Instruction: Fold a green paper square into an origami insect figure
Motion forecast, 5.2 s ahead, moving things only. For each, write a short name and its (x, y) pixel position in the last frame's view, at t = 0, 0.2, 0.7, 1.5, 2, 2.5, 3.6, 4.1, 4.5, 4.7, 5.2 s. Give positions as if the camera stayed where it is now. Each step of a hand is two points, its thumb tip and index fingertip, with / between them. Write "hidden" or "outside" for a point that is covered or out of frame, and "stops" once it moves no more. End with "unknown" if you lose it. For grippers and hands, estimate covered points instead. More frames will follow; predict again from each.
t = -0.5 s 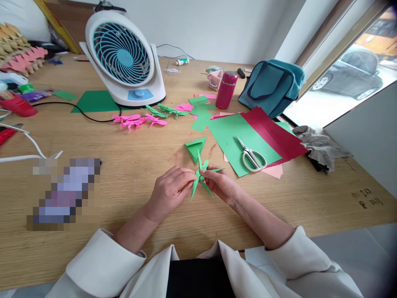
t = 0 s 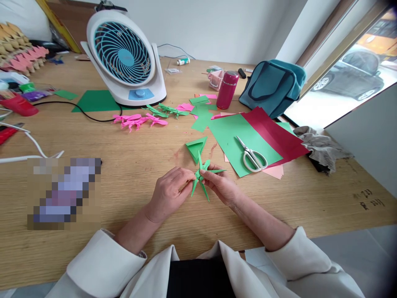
left hand: (191, 180)/(196, 182) (192, 180)/(197, 182) (193, 181)/(201, 179) (193, 176)/(190, 178) (195, 174)/(189, 175) (194, 177)/(192, 174) (196, 177)/(192, 173) (197, 177)/(190, 174) (198, 178)/(190, 173) (199, 178)/(193, 173) (201, 179)/(193, 173)

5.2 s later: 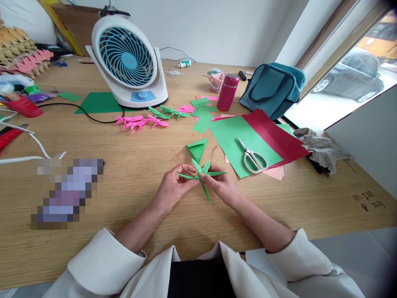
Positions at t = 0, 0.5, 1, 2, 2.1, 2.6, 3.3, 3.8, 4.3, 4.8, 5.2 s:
green origami insect: (200, 175) (201, 175) (200, 176) (199, 175) (198, 176) (195, 177) (193, 176) (193, 181) (193, 182) (195, 179) (196, 179)
left hand: (202, 180)/(194, 173) (198, 175)/(196, 171) (198, 182)/(195, 176) (198, 181)/(195, 176) (199, 182)/(196, 176) (200, 181)/(190, 180) (193, 170)/(190, 175) (196, 180)/(193, 180) (197, 180)/(190, 183) (197, 178)/(192, 181) (197, 182)/(192, 180)
right hand: (198, 174)/(205, 177) (200, 173)/(206, 176) (197, 176)/(204, 179) (199, 175)/(201, 174) (198, 176)/(200, 175) (195, 180)/(200, 179) (194, 180)/(200, 177) (193, 183)/(198, 181) (192, 183)/(198, 181) (192, 182)/(200, 184) (194, 183)/(201, 184)

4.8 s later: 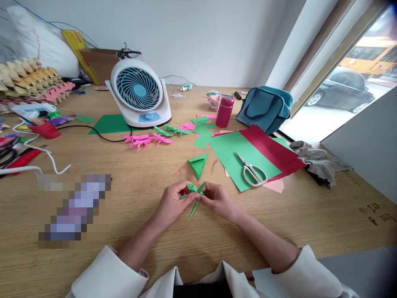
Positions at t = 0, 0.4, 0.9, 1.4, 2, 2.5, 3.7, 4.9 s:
green origami insect: (197, 194) (197, 193) (197, 193) (194, 195) (199, 201) (199, 199) (199, 203) (200, 204)
left hand: (199, 193)/(194, 195) (199, 196)/(194, 194) (199, 193)/(197, 190) (198, 192)/(193, 193) (201, 198)/(198, 198) (205, 198)/(201, 197) (201, 195)/(198, 201) (204, 197)/(201, 202)
right hand: (194, 196)/(201, 199) (196, 197)/(202, 198) (196, 196)/(202, 199) (194, 198)/(198, 194) (200, 192)/(199, 191) (203, 193)/(199, 192) (198, 195)/(203, 195) (201, 188)/(201, 191)

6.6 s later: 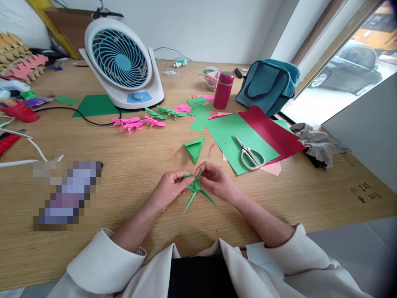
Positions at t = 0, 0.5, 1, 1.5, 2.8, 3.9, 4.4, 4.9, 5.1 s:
right hand: (194, 179)/(196, 177) (195, 177)/(197, 177) (189, 182)/(195, 176) (197, 176)/(195, 176) (195, 178)/(199, 181) (196, 180)/(199, 184) (198, 182)/(199, 186) (196, 185)/(199, 191) (196, 186)/(200, 193)

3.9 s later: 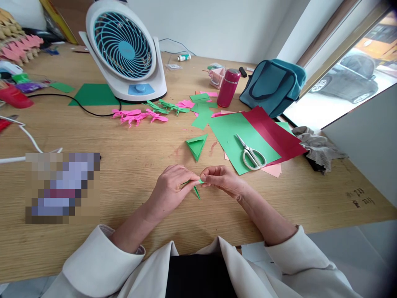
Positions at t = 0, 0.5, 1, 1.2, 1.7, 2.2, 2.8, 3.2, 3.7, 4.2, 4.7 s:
right hand: (200, 178)/(201, 181) (201, 180)/(201, 184) (199, 183)/(200, 189) (199, 184)/(202, 191) (201, 185)/(202, 190) (199, 182)/(202, 187) (199, 180)/(201, 185) (197, 179)/(198, 183) (197, 176)/(200, 181) (198, 176)/(202, 182) (203, 171)/(206, 177)

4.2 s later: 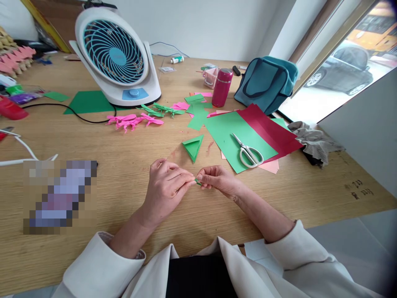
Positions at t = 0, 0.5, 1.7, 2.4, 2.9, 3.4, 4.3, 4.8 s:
green origami insect: (197, 180) (198, 182) hidden (196, 183) (187, 179) (190, 178) (191, 183) (192, 184)
left hand: (193, 178)/(194, 181) (192, 179)/(193, 182) (193, 178)/(193, 182) (192, 179)/(192, 182) (189, 175)/(189, 180) (189, 172)/(191, 168) (189, 175)/(186, 182) (184, 170)/(191, 171)
right hand: (194, 178)/(199, 183) (199, 172)/(203, 178) (201, 181)/(195, 183) (201, 180)/(199, 184) (199, 176)/(198, 175) (192, 178)/(197, 181) (186, 187)/(194, 184) (193, 181)/(197, 184)

